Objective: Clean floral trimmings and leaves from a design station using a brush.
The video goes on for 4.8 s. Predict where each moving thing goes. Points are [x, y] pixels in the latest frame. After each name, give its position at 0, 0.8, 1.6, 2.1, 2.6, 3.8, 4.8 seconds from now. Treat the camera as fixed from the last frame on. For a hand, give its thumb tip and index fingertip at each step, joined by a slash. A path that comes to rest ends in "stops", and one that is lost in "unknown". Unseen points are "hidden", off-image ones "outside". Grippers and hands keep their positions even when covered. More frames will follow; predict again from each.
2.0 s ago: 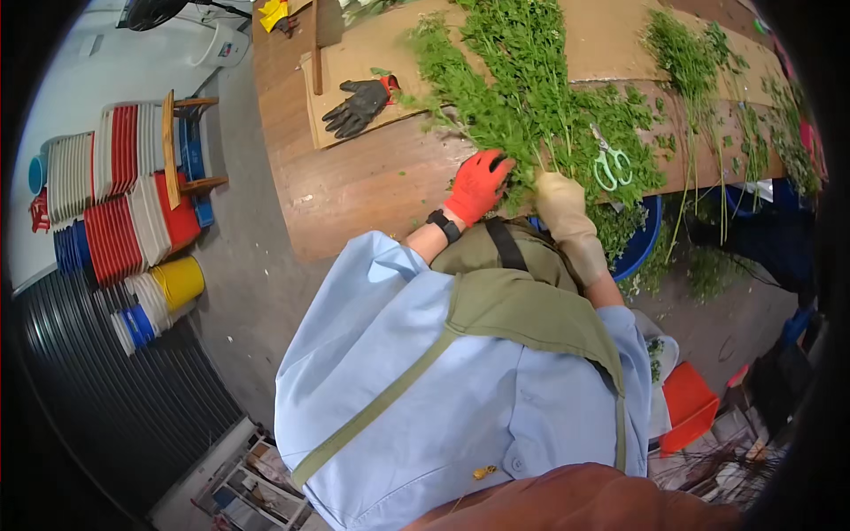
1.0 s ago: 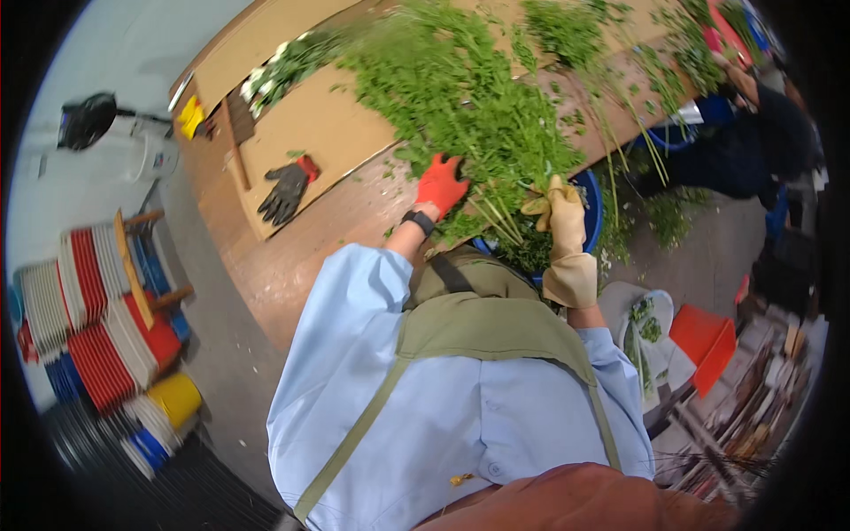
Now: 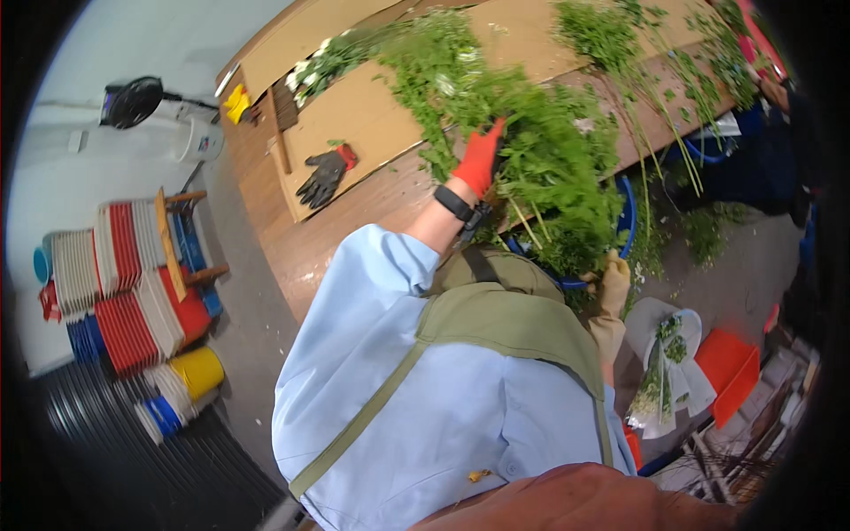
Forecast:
bunch of leafy stems with small white flowers: [511, 126] [486, 118] stops
left hand: [495, 124]/[492, 121] [431, 157]/[428, 148] [400, 90]/[431, 80] [497, 121]/[505, 89] [495, 101]/[487, 83] outside [428, 10]/[451, 18]
right hand: [613, 249]/[604, 255] [529, 180]/[546, 169] [565, 202]/[548, 215] [568, 220]/[577, 173] [546, 162]/[546, 154] [583, 260]/[592, 263] [590, 215]/[602, 205]

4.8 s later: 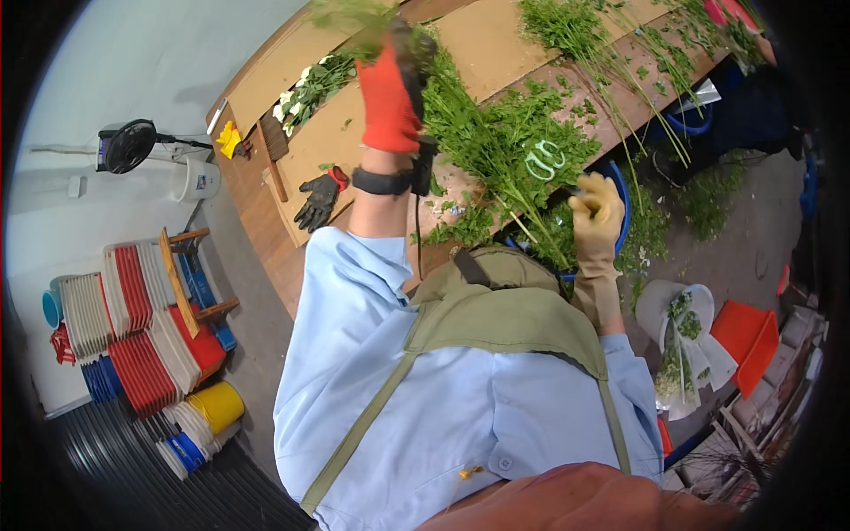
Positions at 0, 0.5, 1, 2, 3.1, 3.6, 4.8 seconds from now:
left hand: [390, 34]/[412, 37] [479, 88]/[484, 72] [490, 117]/[493, 116] [452, 57]/[473, 68] [482, 187]/[488, 189] [465, 195]/[468, 196] [462, 193]/[465, 195]
right hand: [573, 202]/[583, 190] [552, 172]/[540, 168] [576, 187]/[556, 202] [575, 241]/[593, 206] [553, 210]/[568, 224] [566, 280]/[573, 285] unknown

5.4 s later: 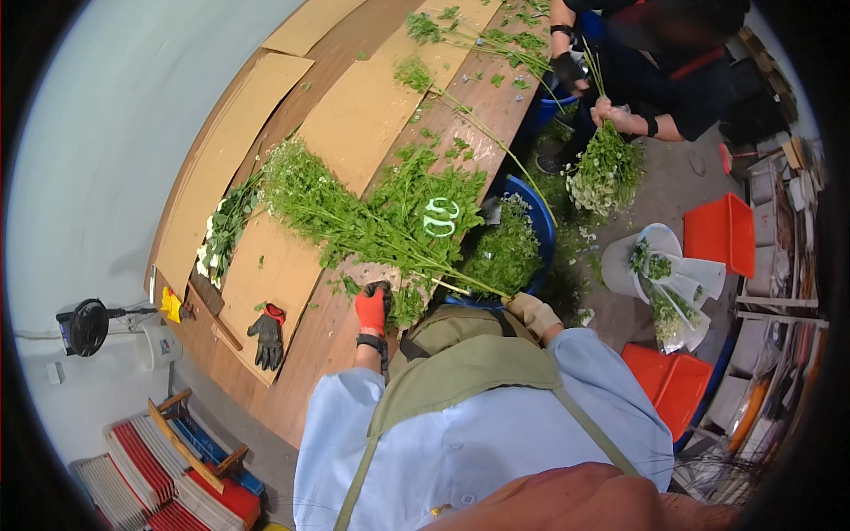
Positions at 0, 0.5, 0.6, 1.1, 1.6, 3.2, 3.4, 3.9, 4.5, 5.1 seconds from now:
bunch of leafy stems with small white flowers: [345, 223] [345, 223] [345, 223] [345, 223] [345, 223] [337, 221] [340, 212] [334, 223] [328, 217] [332, 204]
left hand: [380, 285]/[384, 285] [378, 285]/[382, 285] [379, 285]/[383, 284] [379, 285]/[383, 284] [379, 286]/[383, 285] [384, 238]/[394, 241] [384, 233]/[392, 240] [402, 258]/[413, 256] [348, 258]/[368, 249] [360, 216]/[370, 206]
right hand: [498, 304]/[508, 310] [498, 300]/[507, 307] [499, 300]/[508, 307] [501, 301]/[510, 306] [505, 300]/[514, 303] [456, 256]/[447, 277] [475, 246]/[463, 262] [427, 264]/[439, 264] [443, 287]/[433, 279] [456, 292]/[452, 232]

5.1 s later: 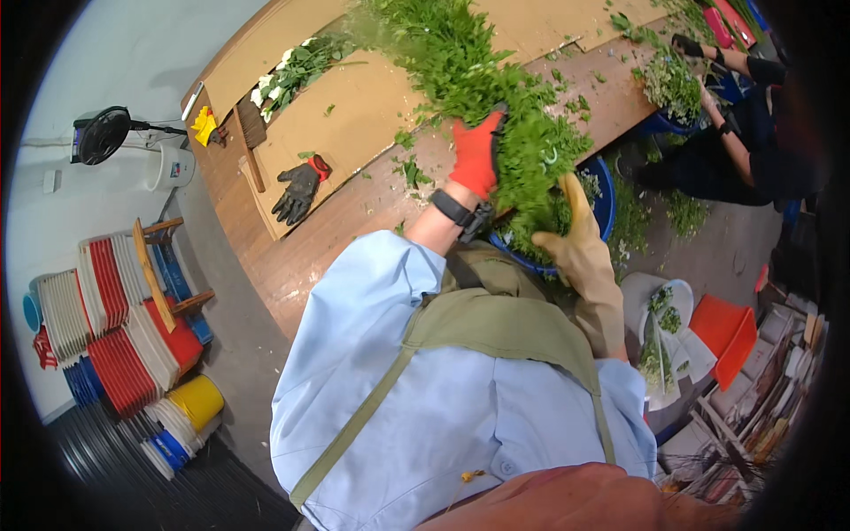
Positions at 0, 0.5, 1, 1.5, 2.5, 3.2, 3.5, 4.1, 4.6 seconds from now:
bunch of leafy stems with small white flowers: [465, 80] [618, 126] [657, 147] [654, 157] [643, 146] [656, 172] [656, 180] [655, 195] [636, 162]
mint-green scissors: [551, 159] [551, 159] [551, 159] [536, 145] [294, 122] stops
pile of green leaf trimmings: [542, 126] [542, 126] [542, 126] [542, 126] [542, 126] [523, 120] [564, 183] [546, 222] [546, 222]
left hand: [487, 106]/[496, 103] [403, 199]/[368, 188] [539, 178]/[543, 166] [536, 175]/[545, 162] [341, 109]/[314, 103] [433, 81]/[404, 71] [553, 120]/[548, 101] [552, 159]/[558, 134] [569, 187]/[568, 163]
right hand: [543, 230]/[571, 173] [600, 213]/[604, 200] [618, 240]/[623, 232] [619, 234]/[623, 235] [615, 225]/[617, 227] [610, 264]/[615, 265] [588, 305]/[595, 310] [609, 264]/[610, 266] [585, 255]/[606, 252]

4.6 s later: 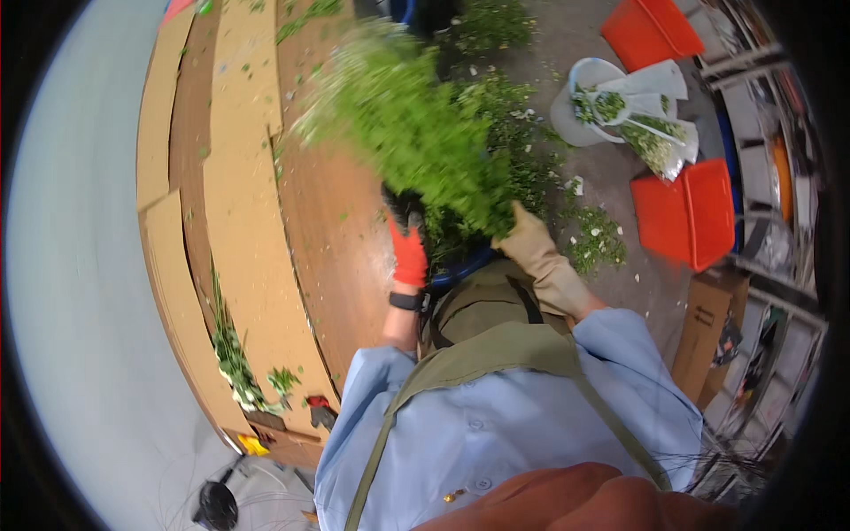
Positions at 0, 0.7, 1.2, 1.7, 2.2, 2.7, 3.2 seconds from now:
bunch of leafy stems with small white flowers: [414, 133] [642, 138] [757, 129] [720, 57] [644, 93] hidden hidden
left hand: [418, 217]/[395, 202] [556, 208]/[550, 183] [542, 179]/[536, 140] [478, 204]/[467, 179] [468, 220]/[453, 196] [355, 355]/[341, 356] [308, 435]/[308, 441]
right hand: [493, 238]/[503, 205] [597, 137]/[609, 104] [745, 107]/[752, 119] [679, 85]/[687, 75] [606, 124]/[606, 125] [467, 222]/[452, 202] [355, 325]/[340, 317]

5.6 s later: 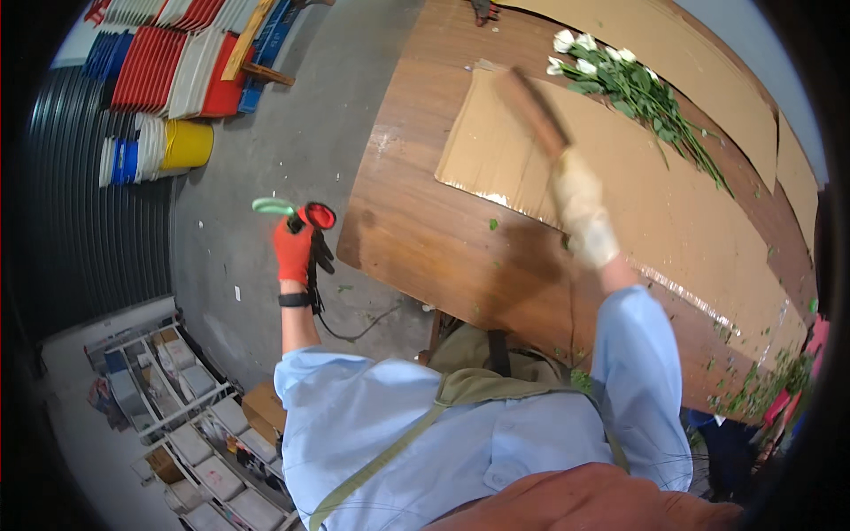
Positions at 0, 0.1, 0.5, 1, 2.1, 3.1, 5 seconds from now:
mint-green scissors: [283, 212] [277, 238] [282, 277] [288, 287] [265, 292] [453, 211] [493, 260]
black and red work glove: [317, 239] [315, 262] [319, 296] [327, 304] [308, 304] [457, 260] [498, 286]
wooden hand brush: [534, 113] [442, 203] [476, 37] [428, 39] [399, 197] [515, 391] [702, 379]
long cardboard sheet: [611, 206] [611, 206] [611, 206] [611, 206] [611, 206] [611, 206] [682, 166]
left hand: [308, 221]/[306, 220] [306, 236]/[304, 237] [308, 277]/[307, 280] [315, 285]/[314, 287] [295, 287]/[288, 282] [438, 205]/[427, 195] [635, 114]/[644, 82]
right hand: [553, 173]/[558, 169] [512, 217]/[513, 208] [510, 84]/[515, 83] [469, 72]/[476, 72] [461, 238]/[468, 229] [508, 384]/[512, 370] [645, 368]/[644, 366]

